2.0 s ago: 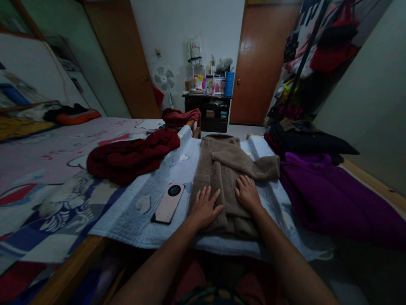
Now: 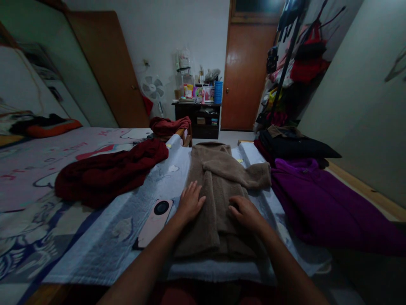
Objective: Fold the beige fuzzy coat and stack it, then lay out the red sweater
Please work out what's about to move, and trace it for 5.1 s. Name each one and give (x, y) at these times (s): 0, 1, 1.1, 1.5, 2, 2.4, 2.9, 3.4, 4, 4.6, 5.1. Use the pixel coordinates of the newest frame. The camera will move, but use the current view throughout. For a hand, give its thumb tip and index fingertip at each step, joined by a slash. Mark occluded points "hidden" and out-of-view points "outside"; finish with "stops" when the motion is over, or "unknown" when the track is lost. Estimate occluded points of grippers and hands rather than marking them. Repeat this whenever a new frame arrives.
left hand: (203, 197)/(201, 187) (212, 175)/(209, 167) (214, 176)/(211, 167) (214, 178)/(212, 168) (210, 166)/(212, 168) (209, 172)/(209, 170) (203, 180)/(202, 174) (205, 188)/(199, 177) (202, 191)/(198, 179) (203, 195)/(199, 186) (205, 204)/(203, 193)
right hand: (230, 206)/(228, 201) (254, 167)/(254, 165) (254, 167)/(255, 166) (253, 167)/(252, 166) (223, 175)/(222, 174) (203, 200)/(202, 196) (236, 181)/(234, 172) (225, 174)/(224, 169) (225, 171)/(224, 171) (224, 170)/(224, 170) (229, 171)/(225, 170)

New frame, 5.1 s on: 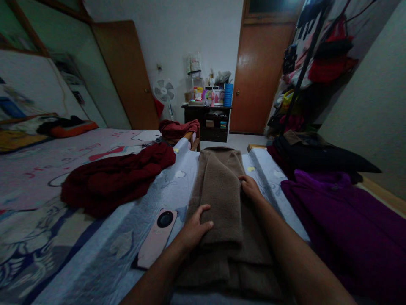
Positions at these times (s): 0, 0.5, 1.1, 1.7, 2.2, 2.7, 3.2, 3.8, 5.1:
beige fuzzy coat: (223, 210) (223, 209) (224, 211) (221, 207) (222, 205) (223, 200) (223, 195) stops
left hand: (213, 223)/(211, 207) (213, 230)/(212, 211) (212, 239)/(213, 222) (215, 237)/(216, 236) (210, 180)/(211, 171) (212, 161)/(209, 158) (215, 154)/(213, 154) (212, 156)/(213, 150) (218, 159)/(213, 155)
right hand: (239, 181)/(235, 180) (233, 207)/(238, 192) (236, 214)/(238, 200) (217, 186)/(218, 177) (215, 190)/(216, 180) stops

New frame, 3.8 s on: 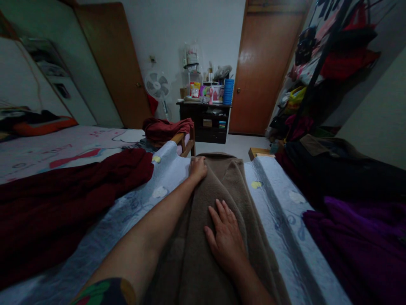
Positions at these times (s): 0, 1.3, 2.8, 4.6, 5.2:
left hand: (206, 167)/(207, 159) (213, 170)/(208, 164) (216, 186)/(216, 178) (203, 161)/(200, 159) (203, 163)/(202, 163)
right hand: (208, 227)/(208, 208) (207, 227)/(208, 207) (216, 191)/(217, 182) (216, 198)/(213, 186) (203, 201)/(205, 190)

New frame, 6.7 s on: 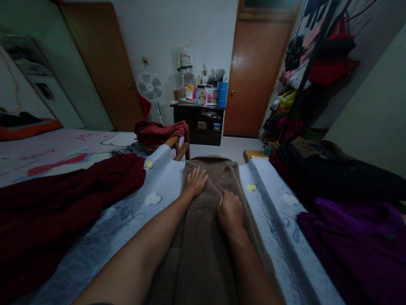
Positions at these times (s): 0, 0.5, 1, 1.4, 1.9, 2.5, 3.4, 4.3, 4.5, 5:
beige fuzzy coat: (214, 229) (214, 229) (214, 230) (214, 230) (212, 237) (216, 254) (216, 273) (213, 290) (213, 293) (212, 303)
left hand: (206, 177)/(204, 171) (208, 177)/(204, 171) (207, 177)/(204, 171) (203, 186)/(205, 176) (205, 195)/(206, 187) (205, 195)/(206, 186) outside/(217, 277) outside outside outside
right hand: (223, 197)/(221, 195) (218, 202)/(219, 198) (202, 207)/(207, 194) (204, 208)/(209, 194) (208, 208)/(208, 194) (208, 231)/(210, 211) (220, 288)/(219, 256) outside outside outside

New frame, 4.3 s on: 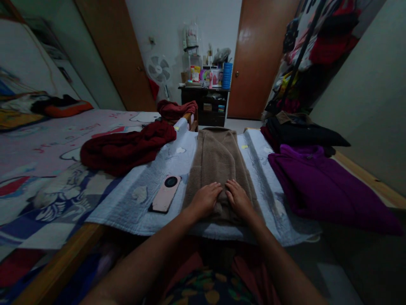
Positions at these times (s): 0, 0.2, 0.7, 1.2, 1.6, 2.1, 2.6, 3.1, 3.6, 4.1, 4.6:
left hand: (217, 196)/(224, 189) (217, 198)/(223, 190) (218, 200)/(223, 192) (222, 209)/(223, 194) (223, 213)/(223, 194) (220, 211)/(225, 195) (213, 215)/(219, 197) (208, 218)/(217, 200) (209, 218)/(215, 201) (217, 203)/(215, 193) (208, 201)/(216, 191)
right hand: (227, 191)/(224, 184) (228, 192)/(222, 185) (230, 195)/(227, 188) (230, 213)/(231, 204) (234, 210)/(231, 201) (235, 219)/(228, 203) (237, 197)/(232, 192) (217, 195)/(216, 185) (219, 197)/(216, 186) (226, 203)/(217, 186) (224, 201)/(219, 186)

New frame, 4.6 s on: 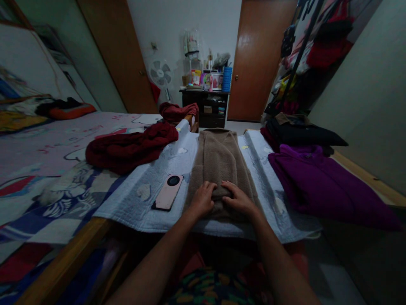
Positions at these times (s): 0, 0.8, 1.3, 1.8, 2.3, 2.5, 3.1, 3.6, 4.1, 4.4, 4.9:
left hand: (210, 199)/(218, 189) (216, 196)/(222, 189) (216, 198)/(222, 191) (224, 216)/(222, 187) (215, 202)/(218, 190) (214, 202)/(218, 192) (213, 199)/(218, 194) (216, 204)/(221, 191) (214, 204)/(219, 194) (215, 202)/(219, 195) (214, 179)/(218, 171)
right hand: (225, 199)/(220, 184) (234, 196)/(226, 187) (231, 192)/(225, 191) (229, 204)/(222, 189) (229, 199)/(222, 189) (228, 196)/(222, 189) (226, 198)/(220, 190) (228, 194)/(222, 189) (224, 179)/(219, 175) (221, 184)/(218, 176) (221, 184)/(218, 176)

